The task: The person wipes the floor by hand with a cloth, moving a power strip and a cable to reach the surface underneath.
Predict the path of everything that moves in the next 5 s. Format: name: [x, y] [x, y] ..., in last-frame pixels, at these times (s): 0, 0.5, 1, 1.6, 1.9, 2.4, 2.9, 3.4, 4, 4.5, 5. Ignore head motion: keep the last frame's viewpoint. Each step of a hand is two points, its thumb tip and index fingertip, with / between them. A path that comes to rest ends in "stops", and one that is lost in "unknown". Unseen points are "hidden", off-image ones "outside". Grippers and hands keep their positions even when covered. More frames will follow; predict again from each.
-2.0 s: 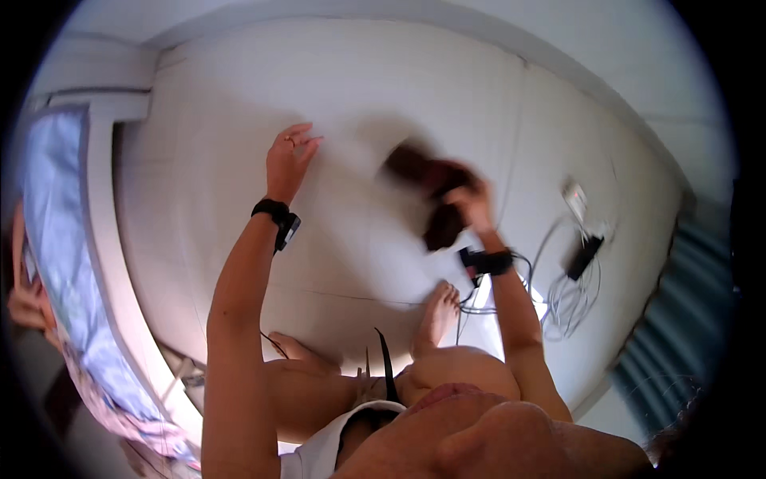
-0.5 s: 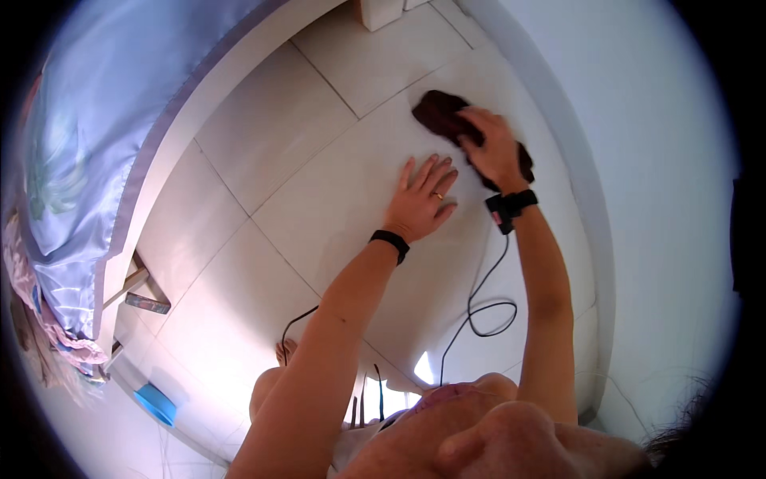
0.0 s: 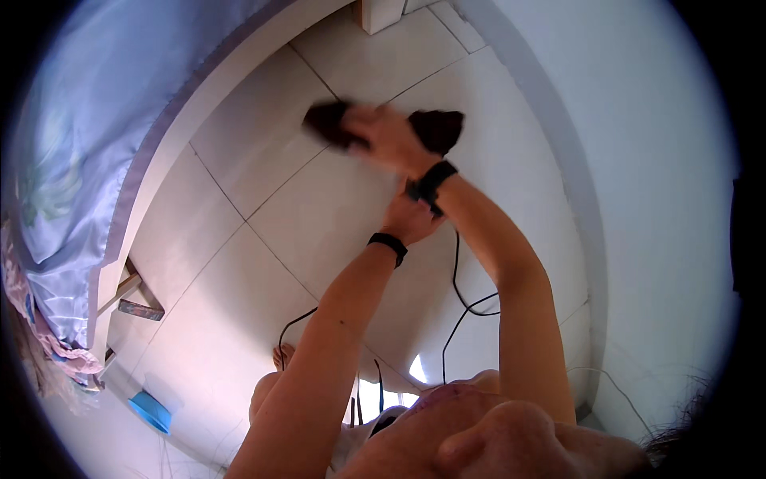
dark brown cloth: [377, 127] [493, 74] [482, 85] [459, 105] [515, 112] [344, 222] [497, 230] [295, 302] [429, 297] [434, 296] [391, 289]
left hand: [449, 208]/[446, 177] [456, 206]/[457, 175] [458, 206]/[458, 175] [453, 204]/[452, 173] [453, 197]/[454, 171] [314, 182]/[313, 191] [305, 191]/[306, 178] [307, 194]/[309, 182] [337, 223]/[331, 206] [332, 232]/[327, 212] [327, 224]/[313, 206]
right hand: [363, 143]/[355, 122] [471, 79]/[483, 55] [480, 94]/[483, 67] [474, 119]/[469, 92] [501, 121]/[515, 99] [306, 240]/[290, 226] [494, 220]/[508, 201] [305, 305]/[300, 283] [423, 319]/[434, 296] [441, 308]/[449, 280] [418, 297]/[406, 276]

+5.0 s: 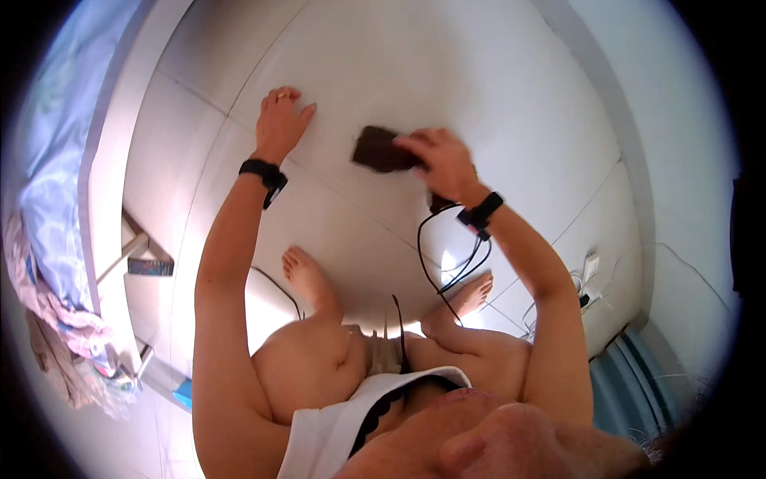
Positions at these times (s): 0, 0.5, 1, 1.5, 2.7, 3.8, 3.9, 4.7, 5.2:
dark brown cloth: [395, 153] [367, 127] [484, 140] [418, 229] [453, 146] [518, 223] [525, 223] [515, 213] [440, 201]
left hand: [310, 104]/[294, 93] [305, 95]/[294, 94] [332, 108]/[322, 90] [346, 123]/[345, 103] [467, 131]/[471, 139] [450, 180]/[441, 179] [437, 166]/[430, 168] [302, 111]/[303, 122] [114, 59]/[124, 42]
right hand: [428, 159]/[406, 131] [382, 140]/[364, 121] [487, 152]/[486, 123] [437, 239]/[431, 207] [461, 182]/[463, 143] [542, 238]/[559, 222] [543, 242]/[560, 226] [516, 210]/[531, 193] [443, 205]/[443, 178]

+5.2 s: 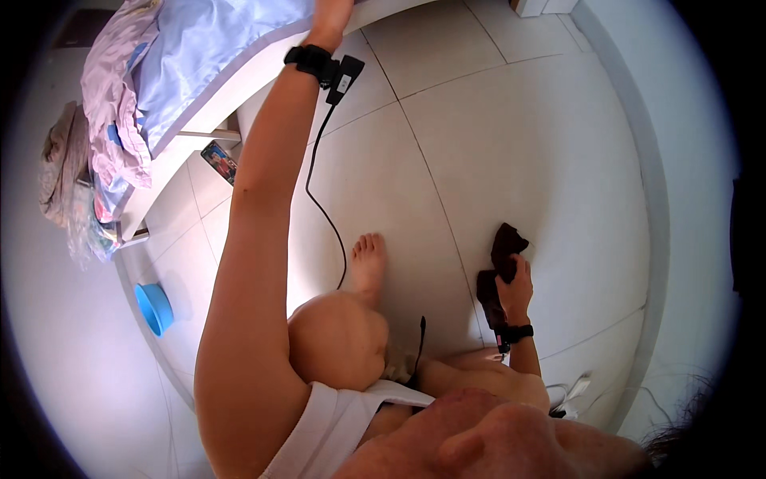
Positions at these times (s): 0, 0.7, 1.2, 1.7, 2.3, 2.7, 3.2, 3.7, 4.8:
dark brown cloth: [499, 271] [544, 261] [451, 248] [559, 307] [525, 312] [479, 254] [504, 346] [434, 284] [549, 286]
left hand: outside [422, 130]/[417, 128] [452, 139]/[452, 132] [459, 122]/[463, 99] [466, 149]/[479, 123] [460, 151]/[474, 124] [456, 139]/[470, 114] [452, 134]/[466, 109] [458, 122]/[471, 97]
right hand: [500, 275]/[512, 254] [552, 260]/[567, 246] [460, 263]/[465, 240] [558, 297]/[576, 299] [526, 317]/[545, 308] [469, 275]/[488, 263] [507, 347]/[524, 347] [430, 301]/[444, 287] [558, 286]/[579, 278]

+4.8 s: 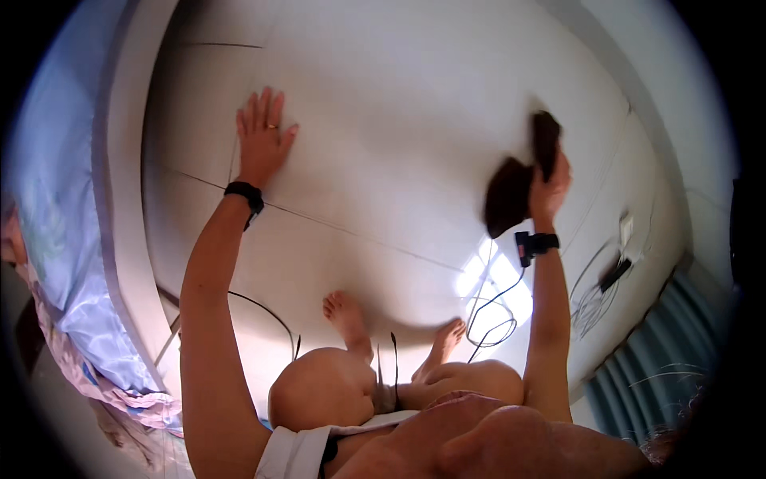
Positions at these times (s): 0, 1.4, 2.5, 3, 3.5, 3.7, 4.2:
dark brown cloth: [527, 174] outside [267, 55] [238, 82] [214, 122] [214, 157] [228, 108]
left hand: [295, 123]/[280, 91] [322, 139]/[307, 102] [323, 133]/[310, 100] [323, 146]/[312, 119] [323, 126]/[309, 95] [323, 126]/[308, 93] [319, 124]/[308, 109]
right hand: [536, 165]/[551, 142] outside [222, 23]/[215, 10] [183, 101]/[179, 95] [174, 155]/[168, 153] [187, 201]/[176, 205] [220, 73]/[194, 69]

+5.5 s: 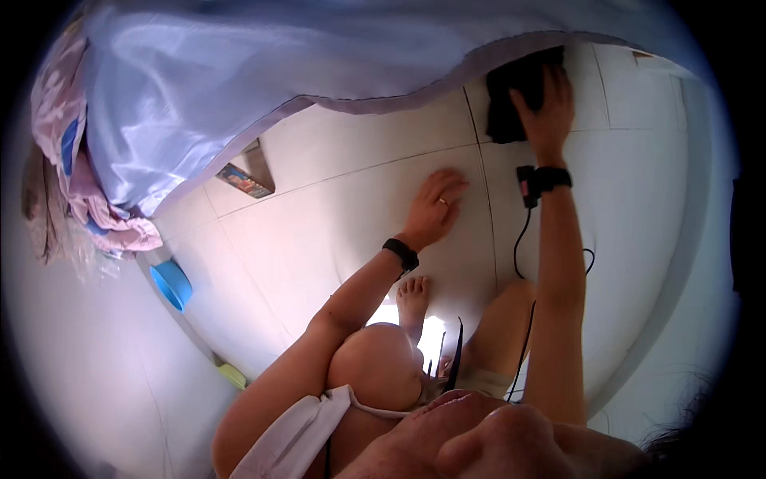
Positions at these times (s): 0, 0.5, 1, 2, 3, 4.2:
dark brown cloth: [517, 93] [568, 76] [343, 117] [330, 237] [474, 148] [422, 221]
left hand: [456, 199]/[463, 183] [434, 200]/[431, 173] [433, 209]/[436, 179] [424, 252]/[425, 235] [360, 179]/[356, 168] [415, 144]/[415, 132]
right hand: [519, 84]/[541, 58] [571, 42]/[571, 34] [326, 109]/[323, 95] [331, 226]/[301, 213] [480, 163]/[471, 123] [425, 216]/[418, 191]

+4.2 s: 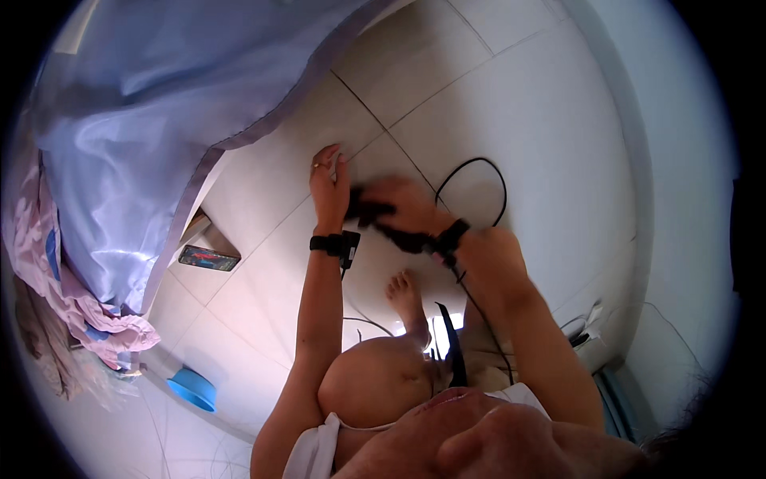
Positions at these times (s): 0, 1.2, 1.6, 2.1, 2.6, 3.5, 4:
dark brown cloth: [381, 218] [416, 170] [470, 101] [476, 48] [500, 50] [424, 38] [458, 9]
left hand: [342, 154]/[338, 144] [344, 152]/[326, 135] [374, 143]/[364, 120] [408, 153]/[398, 121] [409, 154]/[402, 122] unknown
right hand: [381, 213]/[364, 194] [422, 169]/[417, 143] [476, 92]/[485, 66] [477, 36]/[477, 15] [506, 30]/[511, 16] [419, 17]/[426, 14] outside

